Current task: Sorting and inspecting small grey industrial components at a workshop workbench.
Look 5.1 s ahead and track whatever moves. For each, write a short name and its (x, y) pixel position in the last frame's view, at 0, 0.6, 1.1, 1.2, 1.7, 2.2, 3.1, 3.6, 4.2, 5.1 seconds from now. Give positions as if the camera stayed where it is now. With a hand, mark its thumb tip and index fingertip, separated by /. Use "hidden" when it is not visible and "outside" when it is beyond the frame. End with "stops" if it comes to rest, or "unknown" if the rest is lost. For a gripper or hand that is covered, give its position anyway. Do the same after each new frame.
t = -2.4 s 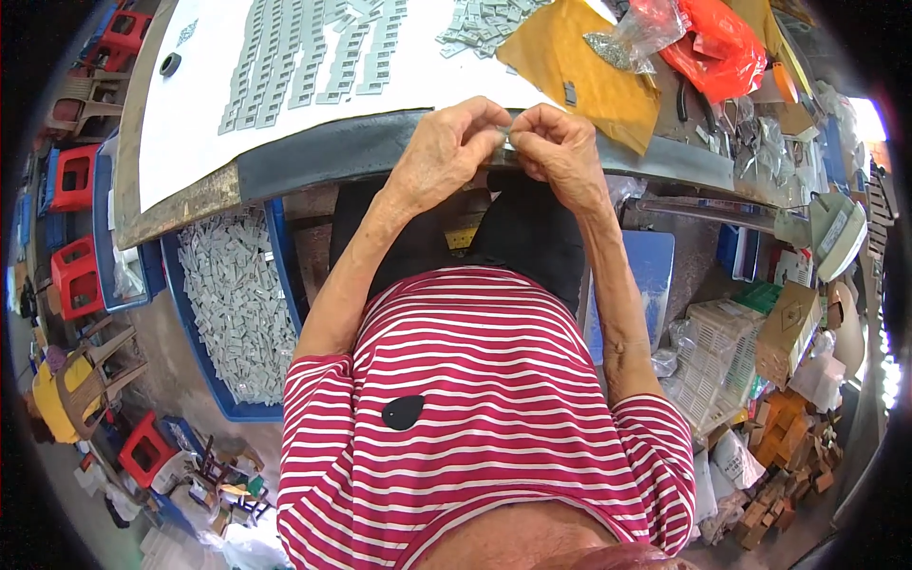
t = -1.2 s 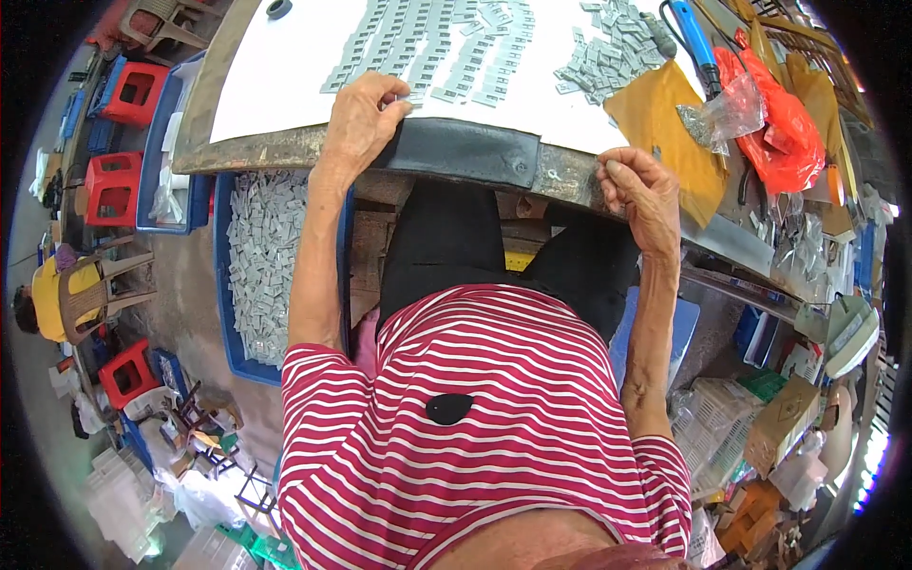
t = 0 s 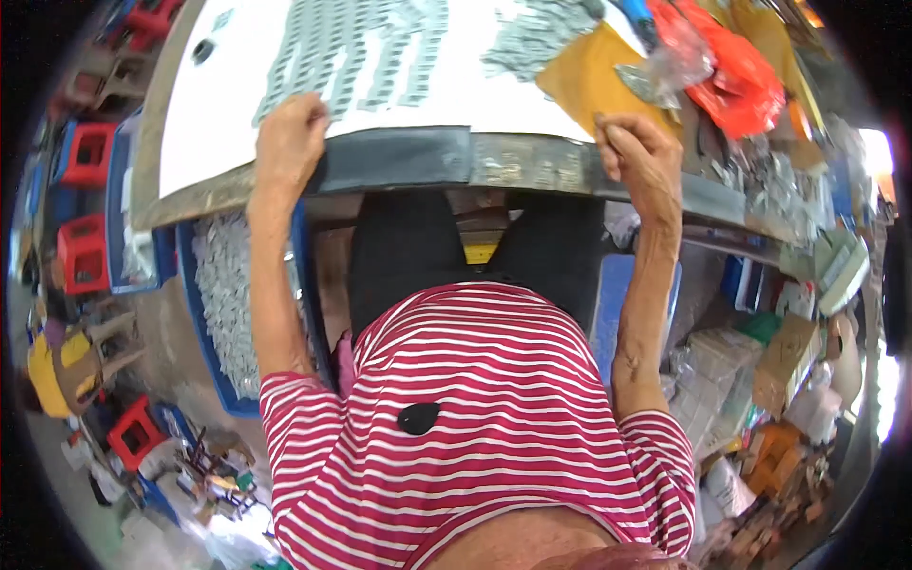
small grey flat component: hidden hidden hidden hidden hidden hidden hidden hidden (515, 99) (547, 145)
left hand: (321, 116)/(320, 114) (378, 124)/(382, 114) (431, 124)/(435, 113) (448, 124)/(453, 114) (571, 123)/(566, 122) (578, 131)/(567, 149) (565, 137)/(554, 151) (488, 74)/(475, 66) (502, 106)/(500, 98) (541, 148)/(545, 118)
right hand: (611, 128)/(600, 125) (608, 117)/(608, 114) (614, 115)/(616, 113) (619, 112)/(619, 113) (613, 120)/(610, 131) (592, 138)/(587, 150) (579, 153)/(578, 162) (577, 155)/(574, 160) (582, 132)/(575, 138) (554, 154)/(562, 148)

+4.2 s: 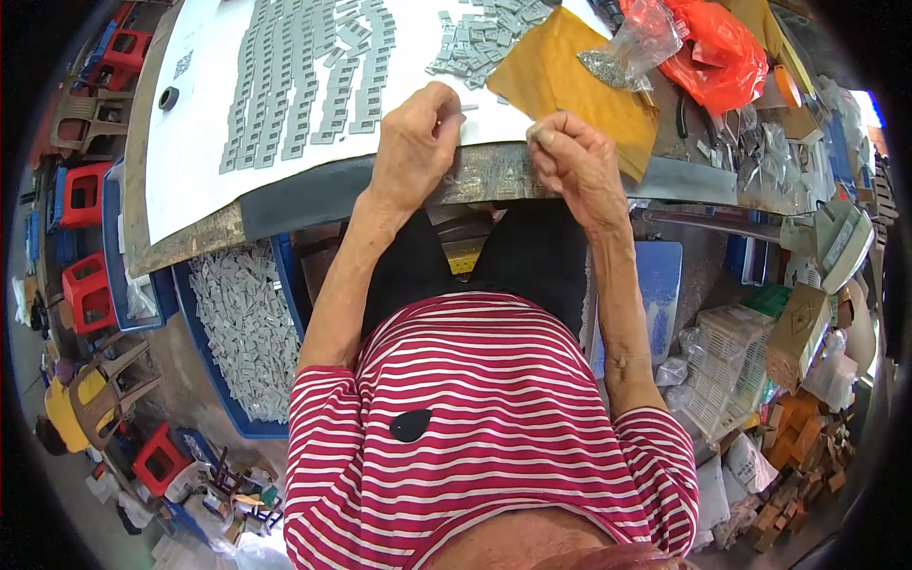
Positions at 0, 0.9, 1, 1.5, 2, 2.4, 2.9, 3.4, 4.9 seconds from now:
small grey flat component: (467, 108) (503, 153) (503, 155) (500, 168) (498, 174) (506, 184) stops
left hand: (455, 118)/(451, 109) (494, 158)/(497, 125) (501, 165)/(503, 126) (492, 168)/(498, 156) (487, 183)/(493, 167) (492, 186)/(500, 177) (490, 184)/(500, 179) (499, 195)/(500, 180) (501, 198)/(501, 178)
right hand: (539, 133)/(534, 140) (513, 161)/(518, 154) (516, 164)/(520, 155) (517, 173)/(521, 167) (519, 176)/(518, 182) (520, 179)/(518, 182) (515, 181)/(513, 182) (519, 178)/(520, 180) (523, 176)/(517, 176)

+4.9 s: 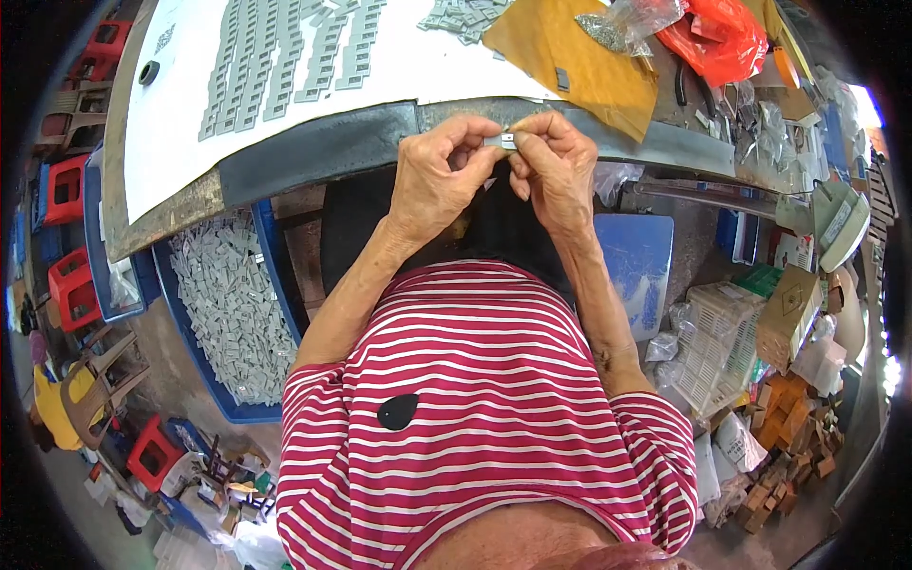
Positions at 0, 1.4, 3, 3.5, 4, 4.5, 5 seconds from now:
small grey flat component: (500, 141) (492, 134) (346, 99) (348, 98) (350, 95) (351, 88) hidden
left hand: (498, 155)/(497, 134) (486, 147)/(485, 126) (338, 102)/(335, 95) (340, 98)/(335, 90) (337, 89)/(332, 84) (350, 95)/(348, 87) (349, 96)/(348, 89)
right hand: (521, 132)/(514, 132) (516, 123)/(506, 125) (512, 102)/(500, 100) (524, 107)/(514, 104) (538, 109)/(525, 107) (544, 112)/(532, 110) (590, 77)/(580, 73)

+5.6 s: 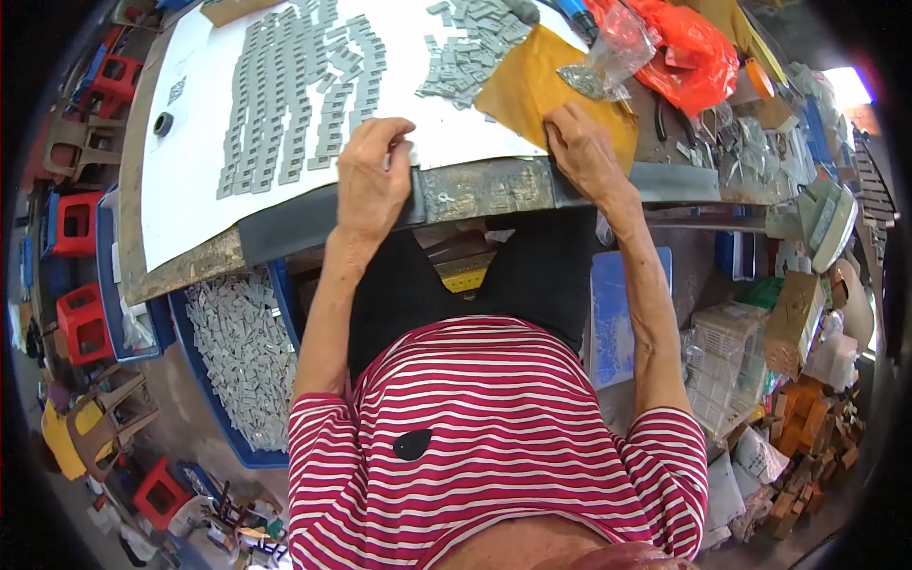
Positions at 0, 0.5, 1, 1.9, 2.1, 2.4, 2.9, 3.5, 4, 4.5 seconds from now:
small grey flat component: hidden hidden hidden hidden (460, 56) (447, 99) (450, 116) (451, 118) hidden hidden
left hand: (399, 146)/(408, 131) (465, 66)/(447, 39) (463, 59)/(447, 36) (475, 51)/(462, 28) (465, 69)/(453, 45) (449, 110)/(446, 86) (450, 129)/(453, 102) (447, 130)/(454, 106) (472, 102)/(478, 77) (469, 80)/(470, 71)
right hand: (550, 123)/(551, 119) (551, 131)/(552, 129) (550, 137)/(547, 127) (559, 121)/(561, 124) (559, 114)/(559, 122) (560, 116)/(567, 132) (559, 112)/(565, 121) (568, 108)/(566, 115) (576, 111)/(575, 115) (572, 124)/(568, 123)

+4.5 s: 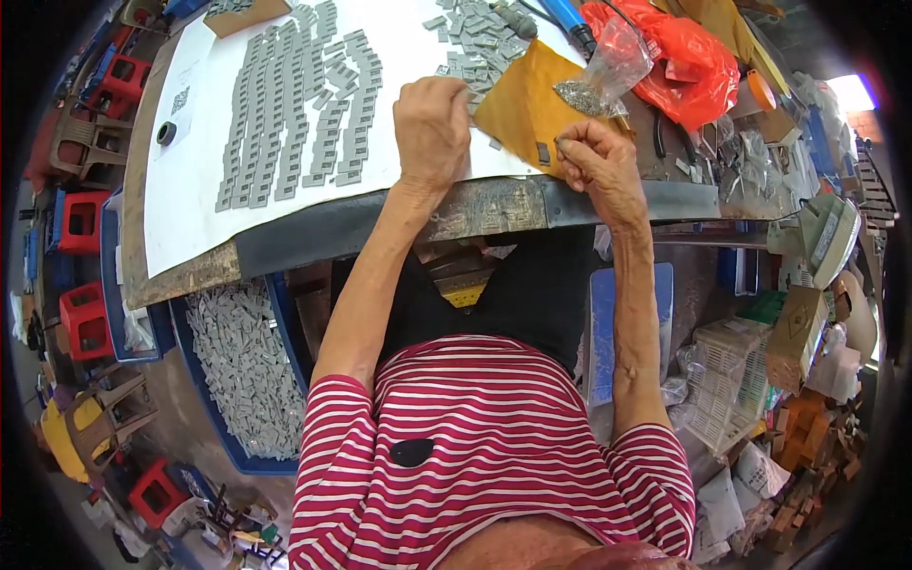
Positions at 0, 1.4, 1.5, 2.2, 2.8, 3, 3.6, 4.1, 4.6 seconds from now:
small grey flat component: hidden (480, 166) (480, 166) (498, 191) (486, 197) (484, 196) (484, 198) (486, 194) (493, 188)
left hand: (461, 99)/(462, 90) (482, 176)/(486, 156) (481, 175)/(487, 156) (492, 179)/(502, 181) (478, 173)/(478, 201) (479, 174)/(476, 204) (480, 174)/(484, 201) (478, 172)/(483, 199) (480, 181)/(488, 189)

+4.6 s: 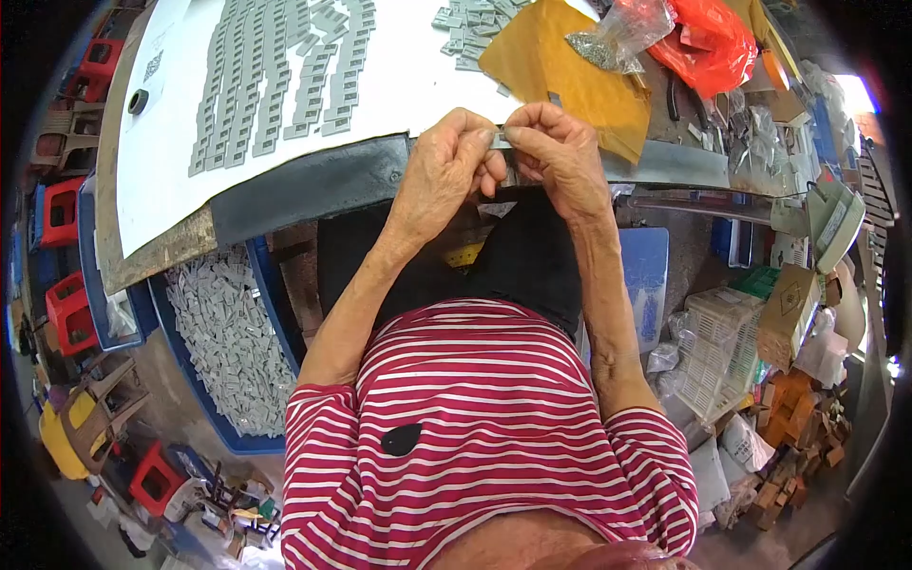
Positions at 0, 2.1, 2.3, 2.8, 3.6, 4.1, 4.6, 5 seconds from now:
right hand: (512, 130)/(509, 129) (510, 138)/(503, 135) (507, 142)/(505, 135) (510, 146)/(509, 137) (517, 144)/(521, 142) (524, 144)/(526, 146) (516, 145)/(515, 138) (514, 144)/(512, 142)

